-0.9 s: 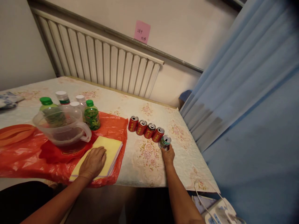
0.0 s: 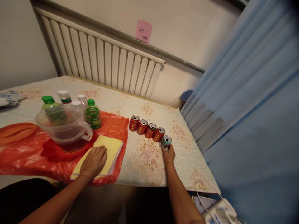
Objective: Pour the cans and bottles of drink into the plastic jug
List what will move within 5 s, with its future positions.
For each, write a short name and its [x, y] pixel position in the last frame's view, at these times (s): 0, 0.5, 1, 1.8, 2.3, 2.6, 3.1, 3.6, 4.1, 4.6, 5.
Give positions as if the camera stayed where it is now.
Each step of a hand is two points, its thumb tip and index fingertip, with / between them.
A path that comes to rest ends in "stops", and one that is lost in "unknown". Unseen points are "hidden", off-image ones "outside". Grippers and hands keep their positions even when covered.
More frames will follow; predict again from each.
right hand: [163, 147]/[166, 143] [163, 147]/[167, 143] [163, 147]/[167, 142] [163, 147]/[166, 143] [163, 147]/[167, 143] [163, 147]/[166, 143] [163, 147]/[166, 143] [163, 147]/[166, 143] [164, 152]/[169, 149] unknown

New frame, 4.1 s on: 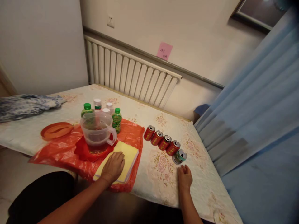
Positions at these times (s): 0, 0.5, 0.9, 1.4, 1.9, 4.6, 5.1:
green tea bottle: [116, 121] [116, 121] [116, 121] [117, 119] [132, 127] hidden [120, 170]
green bottle cap: [117, 110] [117, 110] [117, 110] [117, 112] [136, 117] [117, 155] [117, 155]
left hand: [123, 160]/[125, 158] [125, 158]/[126, 159] [124, 158]/[126, 160] [124, 158]/[125, 160] [124, 155]/[127, 152] unknown

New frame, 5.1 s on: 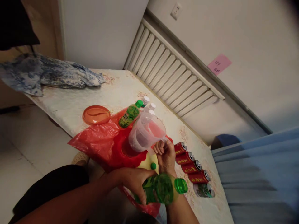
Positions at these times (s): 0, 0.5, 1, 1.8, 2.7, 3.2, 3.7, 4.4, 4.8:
green tea bottle: [160, 189] [158, 172] [151, 144] [146, 141] stops
clear plastic jug: [146, 133] [178, 135] [193, 150] [190, 157] [189, 157] [189, 156] stops
left hand: [143, 212]/[157, 185] [146, 192]/[158, 171] [146, 158]/[151, 142] [140, 151]/[144, 139] stops
right hand: [168, 140]/[164, 151] [208, 143]/[204, 154] [226, 153]/[227, 167] [226, 148]/[226, 164] [218, 140]/[222, 155] [216, 137]/[222, 152] [216, 136]/[221, 151] [214, 135]/[222, 148] [213, 135]/[221, 148]

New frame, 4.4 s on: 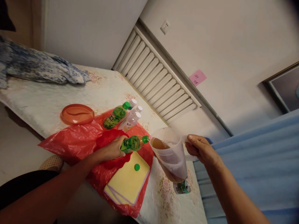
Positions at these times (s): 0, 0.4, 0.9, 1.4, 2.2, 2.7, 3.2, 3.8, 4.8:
green tea bottle: [131, 144] [131, 144] [131, 144] [131, 144] [132, 145] [132, 145] [131, 145] [131, 145] [110, 115]
clear plastic jug: [170, 154] [170, 154] [170, 154] [170, 154] [170, 154] [170, 154] [170, 154] [167, 155] [136, 131]
left hand: [123, 153]/[128, 143] [123, 153]/[129, 142] [124, 153]/[129, 143] [126, 153]/[128, 144] [124, 153]/[128, 144] [124, 153]/[127, 145] [124, 153]/[127, 145] [123, 153]/[128, 145] [113, 126]/[105, 114]
right hand: [188, 135]/[194, 147] [187, 135]/[193, 146] [188, 135]/[193, 147] [187, 135]/[194, 146] [186, 134]/[193, 146] [186, 134]/[193, 146] [186, 134]/[193, 145] [187, 137]/[192, 149] [158, 135]/[154, 147]

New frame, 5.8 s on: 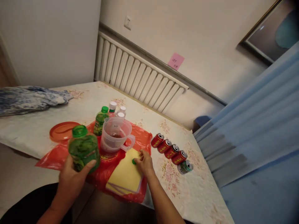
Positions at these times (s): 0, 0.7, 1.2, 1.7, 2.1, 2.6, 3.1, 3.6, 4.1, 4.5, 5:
green tea bottle: [84, 151] [134, 180] [147, 189] [151, 190] [150, 191] [150, 192] [150, 192] [151, 189] [158, 177] [171, 172] [165, 152]
green bottle cap: [134, 161] [166, 162] [191, 192] [190, 191] [188, 190] [190, 194] [191, 195] [168, 173] [173, 166] [189, 161] [176, 144]
left hand: [94, 157]/[86, 150] [137, 195]/[128, 172] [149, 209]/[143, 181] [150, 211]/[144, 183] [147, 210]/[144, 182] [147, 211]/[144, 183] [147, 212]/[145, 183] [152, 210]/[148, 181] [153, 189]/[150, 172] [144, 174]/[144, 166] [134, 166]/[134, 167]
right hand: [136, 159]/[138, 151] [159, 162]/[155, 155] [175, 183]/[169, 179] [176, 184]/[173, 178] [175, 182]/[175, 176] [176, 189]/[174, 180] [180, 193]/[173, 173] [174, 190]/[172, 168] [154, 190]/[157, 175] [169, 174]/[171, 168] [164, 154]/[166, 150]

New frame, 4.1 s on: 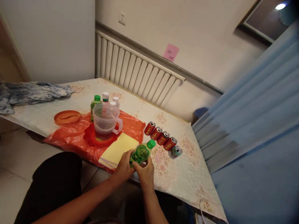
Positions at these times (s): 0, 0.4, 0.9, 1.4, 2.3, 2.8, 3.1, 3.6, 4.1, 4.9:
green tea bottle: [141, 154] [153, 151] [153, 136] [151, 134] stops
green bottle cap: [151, 144] [166, 139] [160, 129] [158, 126] [156, 124] stops
left hand: [136, 164]/[135, 151] [131, 154]/[132, 147] [124, 148]/[124, 149] stops
right hand: [134, 162]/[140, 152] [150, 152]/[154, 148] [150, 138]/[154, 135] [148, 139]/[154, 136] [148, 140]/[150, 139] [147, 140]/[150, 138] [146, 140]/[149, 139] [146, 140]/[149, 138] [144, 138]/[148, 138] [144, 138]/[150, 137]

